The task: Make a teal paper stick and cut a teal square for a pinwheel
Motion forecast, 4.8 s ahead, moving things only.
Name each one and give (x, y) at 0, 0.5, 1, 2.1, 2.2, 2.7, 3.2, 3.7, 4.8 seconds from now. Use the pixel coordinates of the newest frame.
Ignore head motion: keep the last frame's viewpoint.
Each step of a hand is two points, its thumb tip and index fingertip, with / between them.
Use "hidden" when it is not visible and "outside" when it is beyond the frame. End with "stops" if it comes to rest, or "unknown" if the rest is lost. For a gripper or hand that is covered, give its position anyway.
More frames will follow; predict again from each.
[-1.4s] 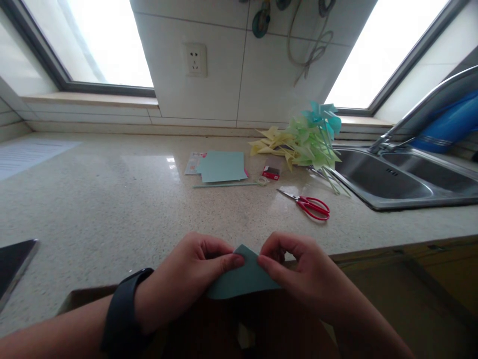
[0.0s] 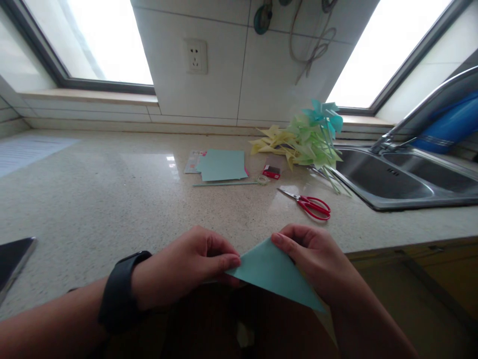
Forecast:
folded teal paper triangle: (272, 270) (275, 271) (276, 263) (254, 221) (253, 220) (246, 233) (244, 233) (261, 250) (255, 240)
left hand: (244, 263)/(242, 278) (242, 268)/(244, 276) (236, 252)/(245, 246) (229, 270)/(239, 241) (229, 268)/(240, 238) (229, 266)/(229, 244) (228, 266)/(222, 258) (233, 257)/(229, 270) (224, 237)/(228, 241)
right hand: (269, 233)/(274, 250) (270, 237)/(275, 254) (273, 233)/(274, 242) (232, 267)/(231, 227) (234, 263)/(234, 225) (242, 256)/(248, 217) (257, 269)/(250, 234) (279, 253)/(276, 250) (274, 222)/(279, 243)

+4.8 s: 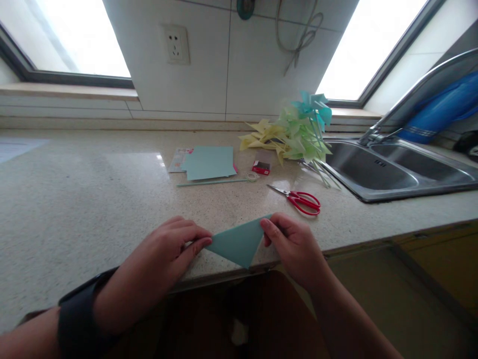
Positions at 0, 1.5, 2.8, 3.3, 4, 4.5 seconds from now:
folded teal paper triangle: (241, 241) (232, 235) (232, 235) (231, 233) (221, 219) (212, 214)
left hand: (208, 240)/(214, 244) (209, 272)/(219, 249) (221, 274)/(219, 243) (227, 290)/(236, 256) (221, 270)/(221, 240) (219, 271)/(218, 240)
right hand: (261, 220)/(267, 242) (248, 269)/(233, 263) (255, 269)/(237, 261) (256, 257)/(245, 259) (252, 171)/(252, 185) (228, 218)/(224, 223)

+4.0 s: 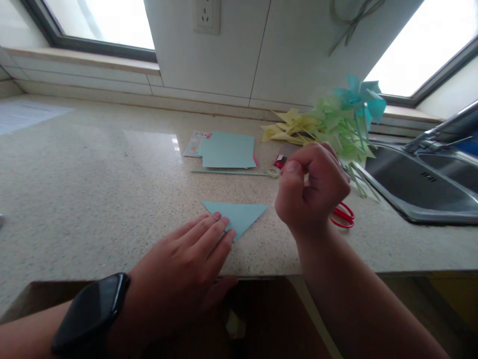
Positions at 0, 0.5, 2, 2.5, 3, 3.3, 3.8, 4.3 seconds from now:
folded teal paper triangle: (237, 216) (228, 210) (228, 210) (229, 209) (228, 210) (230, 210) (247, 246) (250, 243)
left hand: (231, 274)/(235, 240) (228, 274)/(231, 239) (226, 277)/(232, 239) (225, 275)/(234, 238) (227, 277)/(234, 238) (227, 274)/(234, 241) (233, 271)/(238, 258) (234, 277)/(240, 253)
right hand: (290, 165)/(287, 184) (248, 218)/(243, 223) (256, 210)/(252, 216) (251, 228)/(240, 226) (262, 209)/(252, 209) (275, 199)/(264, 202) (317, 200)/(298, 209) (267, 168)/(258, 181)

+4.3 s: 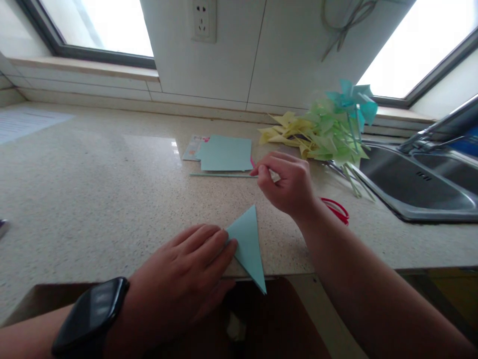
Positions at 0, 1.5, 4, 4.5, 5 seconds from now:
folded teal paper triangle: (248, 244) (247, 243) (238, 226) stops
left hand: (232, 276)/(237, 254) (223, 271)/(235, 252) unknown
right hand: (261, 171)/(253, 183) (327, 204)/(320, 212) outside outside outside

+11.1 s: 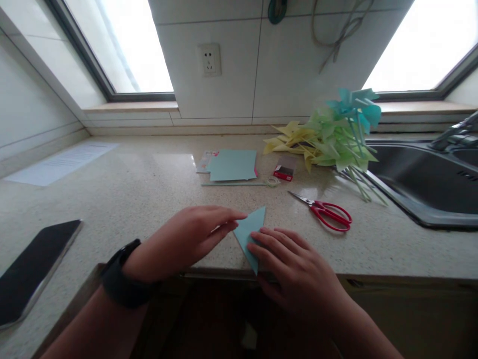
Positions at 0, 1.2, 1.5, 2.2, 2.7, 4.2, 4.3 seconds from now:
folded teal paper triangle: (249, 232) (249, 231) (248, 231) (247, 229) (251, 238) (237, 268) (236, 270)
left hand: (235, 229)/(248, 221) (230, 267)/(242, 242) (230, 267)/(241, 241) (231, 270)/(240, 236) (232, 273)/(241, 243) (229, 253)/(235, 246) (229, 251)/(235, 250)
right hand: (261, 271)/(248, 249) (258, 279)/(239, 243) (261, 280)/(240, 256) (263, 295)/(245, 266) (228, 282)/(230, 229) (256, 259)/(257, 264) (255, 265)/(258, 273)

